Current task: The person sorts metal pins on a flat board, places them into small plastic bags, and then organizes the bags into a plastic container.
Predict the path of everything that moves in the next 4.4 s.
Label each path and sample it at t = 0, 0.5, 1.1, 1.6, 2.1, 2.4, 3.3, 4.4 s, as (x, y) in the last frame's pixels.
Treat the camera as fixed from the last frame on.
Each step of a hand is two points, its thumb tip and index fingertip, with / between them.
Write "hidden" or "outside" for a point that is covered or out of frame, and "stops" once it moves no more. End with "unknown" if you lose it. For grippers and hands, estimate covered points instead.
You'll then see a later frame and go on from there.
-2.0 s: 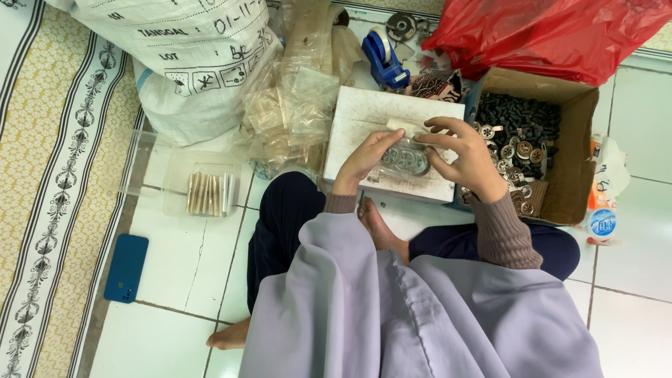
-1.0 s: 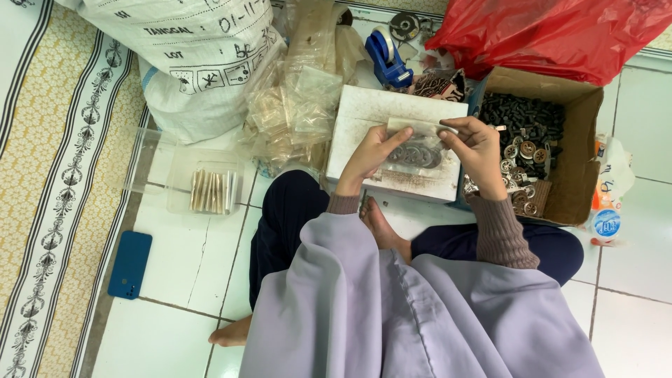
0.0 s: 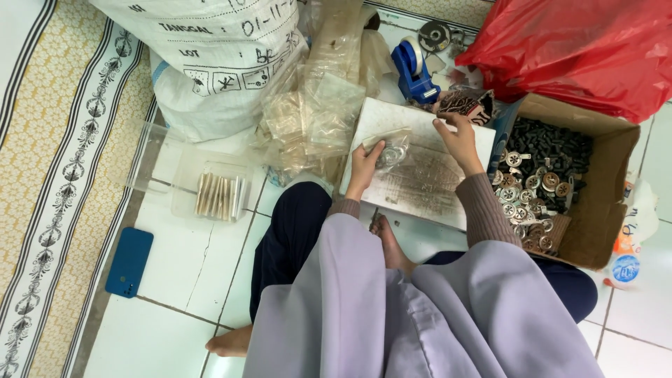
small clear plastic bag of metal pins: (390, 149) (393, 164) (389, 160) stops
left hand: (385, 140)/(384, 136) (386, 160)/(385, 156) (385, 156)/(383, 153) (385, 154)/(384, 152) (382, 153)/(381, 153) stops
right hand: (433, 119)/(438, 114) (429, 88)/(431, 90) (428, 86)/(428, 88) (435, 96)/(433, 104) (429, 100)/(432, 104) (427, 106)/(433, 111) (430, 111)/(444, 115) (435, 105)/(438, 109)

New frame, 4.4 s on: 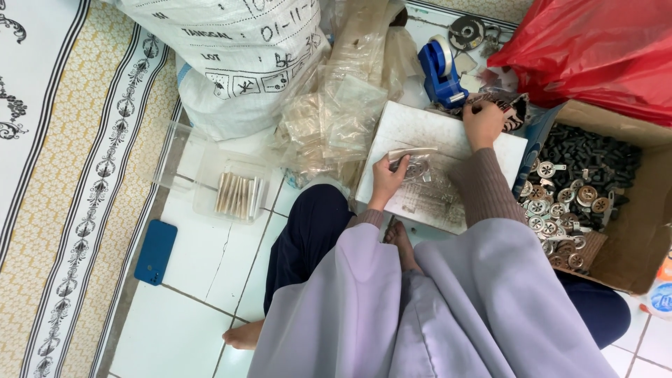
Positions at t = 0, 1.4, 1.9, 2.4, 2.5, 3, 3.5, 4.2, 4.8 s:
small clear plastic bag of metal pins: (413, 163) (469, 206) (468, 205) (467, 197) (466, 195) (468, 204) (469, 204) (469, 210) (476, 230)
left hand: (405, 159)/(403, 158) (468, 206)/(471, 230) (460, 199)/(471, 216) (452, 191)/(463, 200) (449, 191)/(461, 200) (458, 196)/(470, 202) (456, 199)/(470, 201) (461, 206)/(471, 210) (484, 232)/(477, 233)
right hand: (468, 108)/(470, 112) (474, 203)/(473, 205) (474, 206)/(469, 210) (472, 205)/(468, 209) (472, 205)/(467, 210) (467, 207)/(465, 211) (467, 201)/(461, 214) (477, 210)/(487, 223) (498, 214)/(524, 192)

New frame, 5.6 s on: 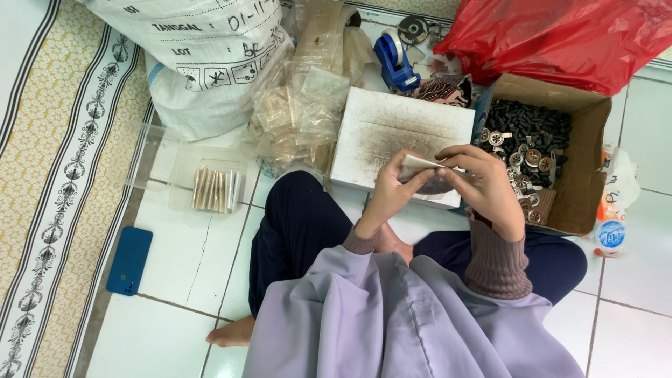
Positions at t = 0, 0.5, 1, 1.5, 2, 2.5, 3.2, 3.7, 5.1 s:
small clear plastic bag of metal pins: (430, 172) (429, 164) (426, 163) (395, 158) (317, 177) (223, 209) (176, 187) (195, 182) hidden
left hand: (437, 174)/(430, 166) (427, 163)/(426, 157) (421, 162)/(420, 150) (379, 152)/(373, 154) (308, 179)/(313, 175) (222, 213)/(218, 207) (169, 199)/(165, 188) (200, 193)/(191, 182) (206, 196)/(190, 185)
right hand: (436, 170)/(435, 172) (444, 172)/(454, 129) (457, 151)/(453, 144) (426, 138)/(420, 132) (327, 182)/(318, 152) (231, 202)/(225, 196) (177, 189)/(164, 174) (208, 187)/(192, 166) (223, 194)/(211, 176)

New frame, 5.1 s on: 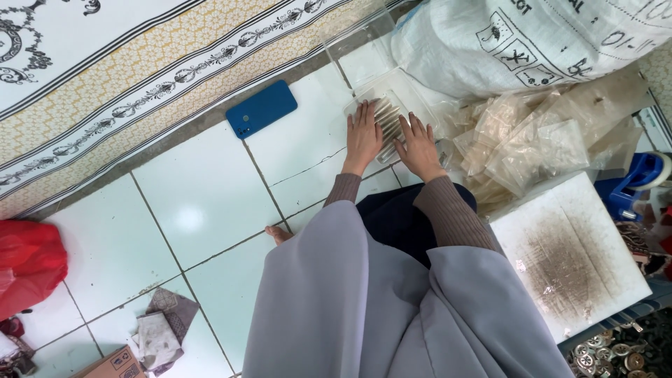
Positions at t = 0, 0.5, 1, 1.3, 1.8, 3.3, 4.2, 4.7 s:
left hand: (377, 124)/(374, 102) (424, 154)/(411, 127) (568, 238)/(572, 205) (656, 353)/outside outside (608, 366)/(609, 363) outside outside/(635, 375)
right hand: (394, 139)/(400, 115) (430, 156)/(445, 128) (578, 249)/(622, 233) (667, 367)/outside outside outside outside outside

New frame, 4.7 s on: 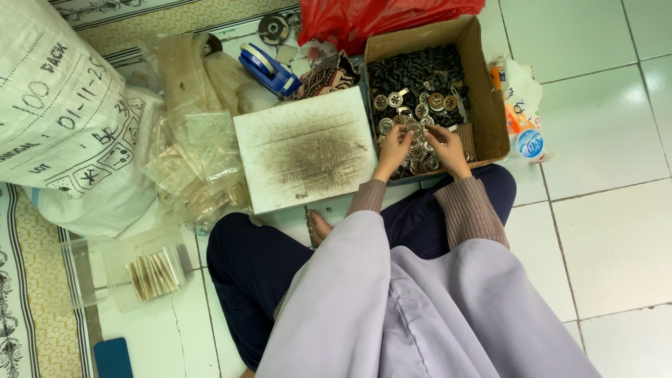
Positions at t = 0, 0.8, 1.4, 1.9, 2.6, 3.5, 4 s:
round silver metal pin: hidden (421, 135) (413, 135) (411, 134) (408, 132) (365, 145) (326, 162)
left hand: (414, 129)/(410, 129) (428, 141)/(429, 137) (427, 140)/(422, 133) (405, 157)/(403, 142) (418, 127)/(416, 125) (360, 147)/(359, 141) (324, 163)/(322, 155)
right hand: (422, 130)/(424, 124) (429, 132)/(430, 122) (422, 138)/(419, 130) (414, 159)/(422, 148) (421, 133)/(422, 125) (374, 140)/(373, 136) (334, 165)/(334, 156)

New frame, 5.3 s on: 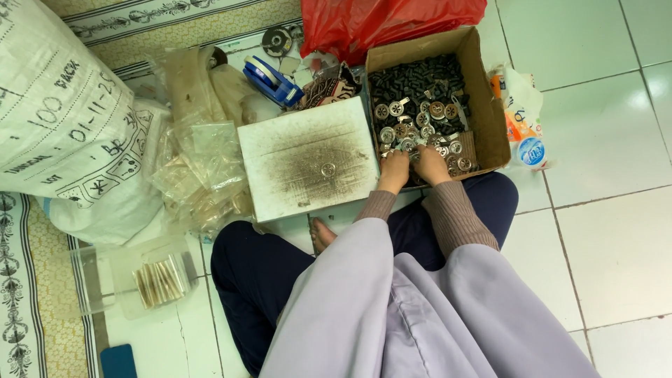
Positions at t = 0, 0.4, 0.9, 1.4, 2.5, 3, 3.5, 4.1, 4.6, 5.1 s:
round silver metal pin: hidden (418, 143) (424, 134) (414, 134) (359, 155) (340, 163) stops
left hand: (401, 166)/(404, 157) (414, 151)/(410, 137) (413, 140)/(414, 133) (411, 138)/(410, 138) (337, 154)/(336, 149) (329, 175)/(325, 163) (357, 147)/(353, 136) (394, 164)/(394, 168) (395, 154)/(398, 153) (400, 145)/(400, 143)
right hand: (414, 163)/(416, 147) (421, 139)/(427, 138) (432, 132)/(429, 135) (417, 140)/(418, 130) (359, 151)/(357, 148) (338, 166)/(334, 160) (383, 127)/(383, 124) (398, 157)/(402, 144) (401, 148)/(403, 145) (409, 136)/(405, 130)

